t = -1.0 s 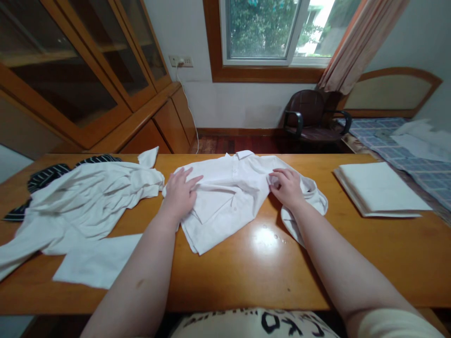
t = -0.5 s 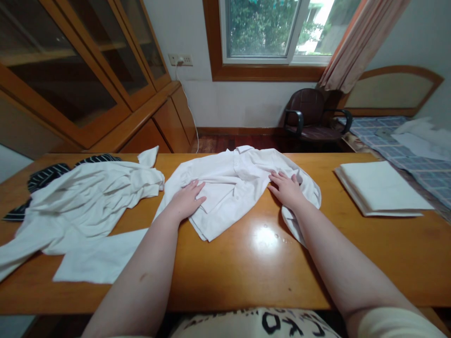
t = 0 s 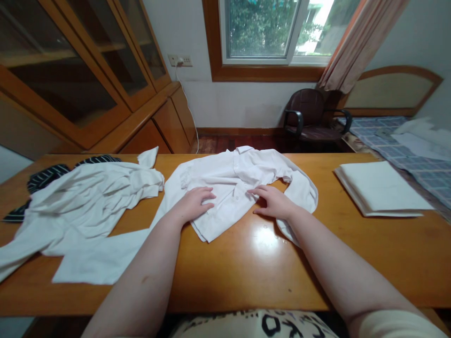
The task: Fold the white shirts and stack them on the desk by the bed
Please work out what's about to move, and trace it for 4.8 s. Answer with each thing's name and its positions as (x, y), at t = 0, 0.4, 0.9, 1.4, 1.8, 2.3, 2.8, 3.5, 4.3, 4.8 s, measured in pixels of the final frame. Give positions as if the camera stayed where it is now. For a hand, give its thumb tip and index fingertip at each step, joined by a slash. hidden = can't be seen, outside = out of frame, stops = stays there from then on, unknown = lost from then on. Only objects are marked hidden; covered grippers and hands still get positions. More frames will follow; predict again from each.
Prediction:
white collared button-up shirt: (236, 186) (236, 186) (237, 188) (235, 184) (236, 185) (237, 185) (236, 187) (241, 201) stops
left hand: (213, 205)/(215, 199) (203, 188)/(204, 190) (208, 195)/(211, 193) (225, 213)/(232, 213) (233, 209)/(237, 206) (226, 208)/(227, 209) (224, 207)/(225, 205) (230, 216)/(230, 222) (223, 206)/(223, 189) (224, 206)/(223, 189)
right hand: (255, 209)/(250, 196) (265, 191)/(263, 194) (272, 179)/(274, 182) (261, 200)/(253, 185) (252, 221)/(246, 183) (274, 180)/(275, 177) (260, 191)/(259, 186) (266, 193)/(257, 203) (263, 194)/(260, 192) (266, 197)/(265, 195)

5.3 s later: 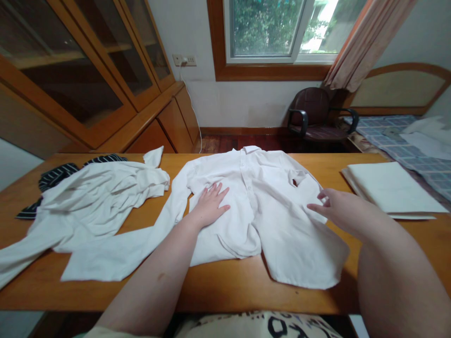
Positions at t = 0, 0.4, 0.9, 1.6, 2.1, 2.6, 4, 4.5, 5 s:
white collared button-up shirt: (249, 205) (249, 203) (247, 184) (249, 187) (249, 187) (249, 188) (244, 190) stops
left hand: (228, 205)/(227, 189) (228, 202)/(227, 188) (227, 182)/(227, 170) (231, 202)/(232, 196) (234, 226)/(243, 215) (247, 254)/(252, 239) (229, 210)/(229, 196) (251, 238)/(260, 217) (254, 252)/(261, 229)
right hand: (306, 206)/(316, 202) (267, 203)/(273, 185) (272, 184)/(276, 170) (274, 191)/(276, 177) (284, 223)/(268, 203) (276, 211)/(268, 211) (299, 201)/(295, 197) (301, 201)/(297, 201) (324, 182)/(324, 190)

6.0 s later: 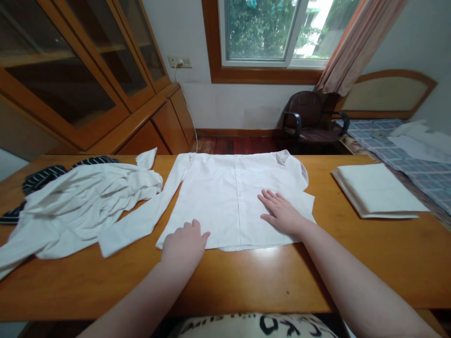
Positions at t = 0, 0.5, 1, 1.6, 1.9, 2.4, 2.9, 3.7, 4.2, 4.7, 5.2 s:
white collared button-up shirt: (237, 192) (238, 193) (238, 193) (239, 195) (239, 200) (241, 208) (241, 210) (243, 217) (243, 221) (243, 222) (243, 227)
left hand: (205, 233)/(194, 230) (200, 207)/(191, 206) (230, 189)/(230, 177) (229, 193)/(229, 180) (232, 200)/(230, 185) unknown
right hand: (261, 215)/(259, 196) (262, 217)/(259, 196) (263, 219)/(260, 197) (263, 220)/(260, 199) (263, 219)/(260, 210) (268, 226)/(268, 234) (251, 189)/(256, 173) (252, 201)/(256, 183) unknown

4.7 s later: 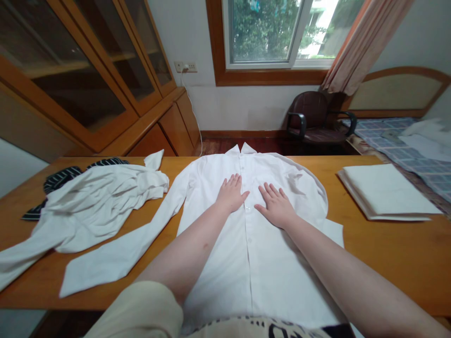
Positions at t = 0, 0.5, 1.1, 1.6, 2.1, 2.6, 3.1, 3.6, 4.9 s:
left hand: (248, 192)/(241, 176) (248, 200)/(245, 184) (248, 203)/(245, 186) unknown

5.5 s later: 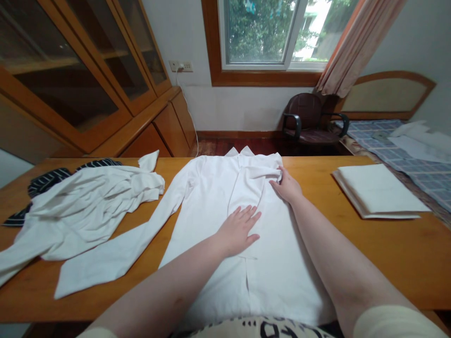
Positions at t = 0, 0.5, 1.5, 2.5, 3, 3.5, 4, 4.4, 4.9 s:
left hand: (260, 239)/(263, 215) (259, 257)/(267, 233) (248, 246)/(250, 245) (231, 204)/(232, 198) (227, 217)/(230, 214) (227, 224)/(232, 220) (231, 218)/(233, 218) (229, 232)/(233, 234) (224, 205)/(226, 195)
right hand: (272, 181)/(279, 167) (282, 176)/(282, 171) (291, 177)/(291, 174) (302, 167)/(294, 172) (287, 179)/(289, 177) (287, 179)/(290, 181) (286, 180)/(292, 187) (289, 193)/(299, 199) (288, 173)/(292, 178)

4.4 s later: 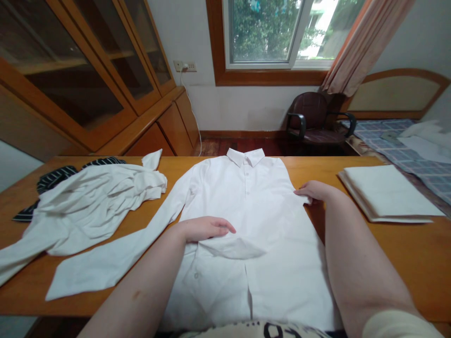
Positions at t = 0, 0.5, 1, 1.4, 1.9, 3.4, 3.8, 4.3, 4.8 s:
left hand: (231, 232)/(235, 234) (226, 204)/(229, 195) (226, 209)/(228, 196) (227, 209)/(230, 196) (227, 209)/(231, 196) (226, 169)/(219, 159) (227, 169)/(219, 159) unknown
right hand: (292, 193)/(303, 200) (292, 173)/(297, 178) (298, 177)/(300, 184) (295, 195)/(304, 201) (282, 165)/(284, 169) (285, 158)/(285, 162) (267, 163)/(270, 155) (270, 160)/(272, 154) (301, 188)/(301, 192)

